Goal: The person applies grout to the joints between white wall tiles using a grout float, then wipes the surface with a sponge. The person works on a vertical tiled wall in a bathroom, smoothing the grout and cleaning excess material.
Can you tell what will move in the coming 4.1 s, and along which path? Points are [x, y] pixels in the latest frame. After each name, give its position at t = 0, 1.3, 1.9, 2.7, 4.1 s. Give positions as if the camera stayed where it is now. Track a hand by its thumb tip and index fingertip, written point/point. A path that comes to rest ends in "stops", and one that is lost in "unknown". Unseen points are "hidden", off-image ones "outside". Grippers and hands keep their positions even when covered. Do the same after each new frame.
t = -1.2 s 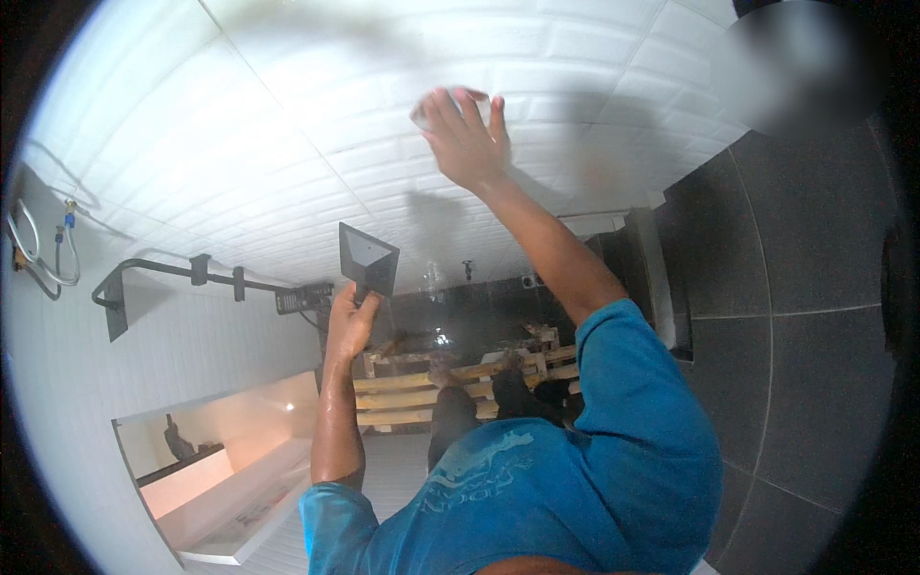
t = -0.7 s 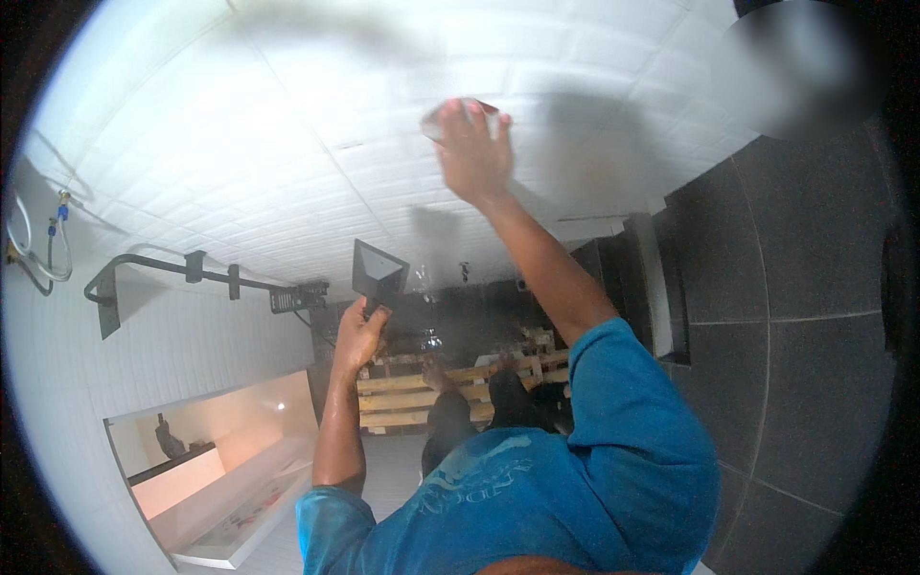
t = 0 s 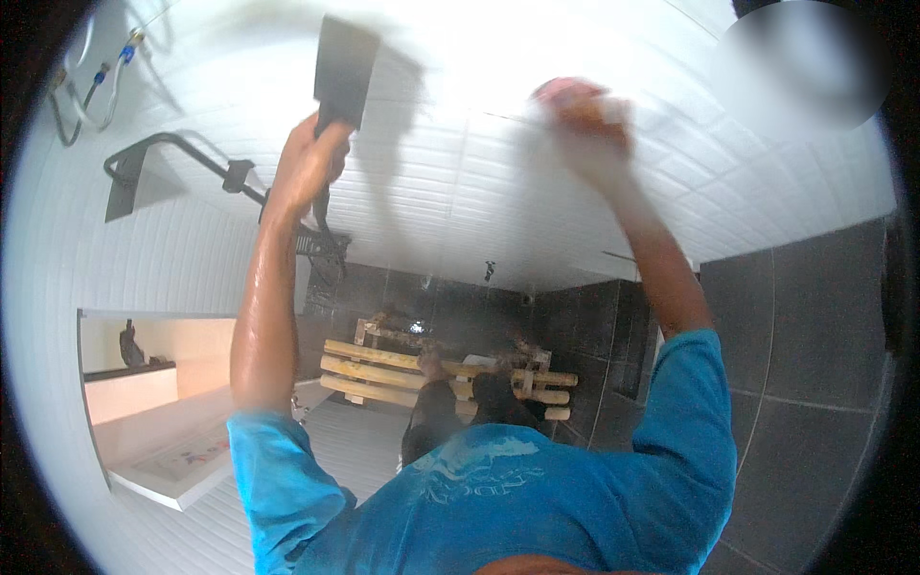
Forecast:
black square handheld shower head: [345, 69] [175, 61] [221, 34] [300, 2] [408, 30]
small scrubbing sponge: [569, 95] [251, 109] [295, 112] [365, 123] [548, 94]
left hand: [344, 126]/[348, 133] [190, 71]/[193, 85] [304, 6]/[311, 12] [314, 52]/[320, 58] [409, 59]/[401, 66]
right hand: [551, 74]/[532, 38] [262, 120]/[245, 112] [578, 2]/outside [372, 128]/[348, 109] [530, 126]/[507, 103]

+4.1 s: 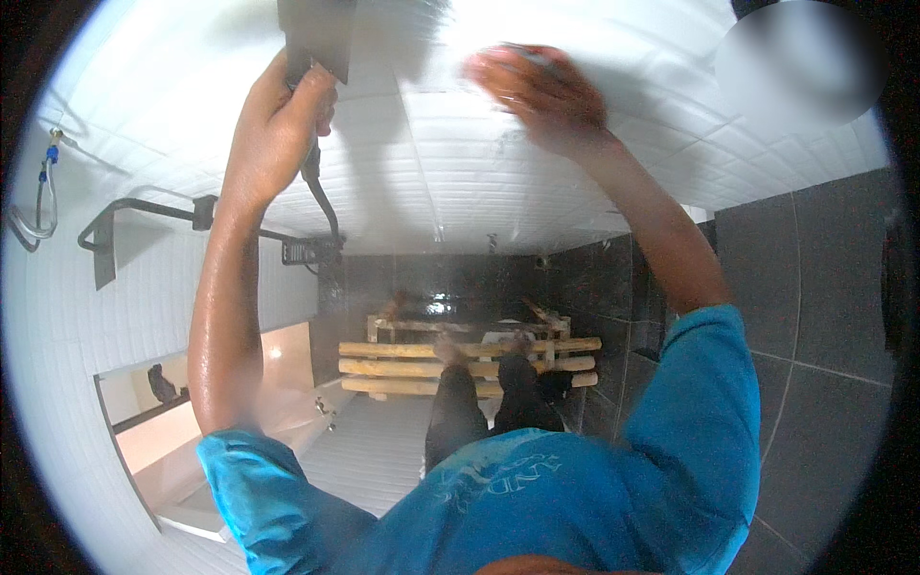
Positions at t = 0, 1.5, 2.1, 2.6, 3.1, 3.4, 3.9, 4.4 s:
black square handheld shower head: [319, 29] [411, 40] [393, 51] [420, 58] [396, 64] [394, 63] [379, 60] [374, 54]
small scrubbing sponge: [523, 63] [657, 9] [752, 14] hidden hidden [765, 174] [780, 167] [811, 135]
left hand: [325, 68]/[326, 73] [465, 97]/[444, 64] [453, 104]/[407, 43] [467, 98]/[438, 70] [436, 107]/[426, 94] [435, 107]/[420, 95] [422, 101]/[409, 96] [416, 103]/[400, 101]
right hand: [508, 104]/[474, 82] [671, 75]/[664, 35] [771, 50]/[798, 49] unknown

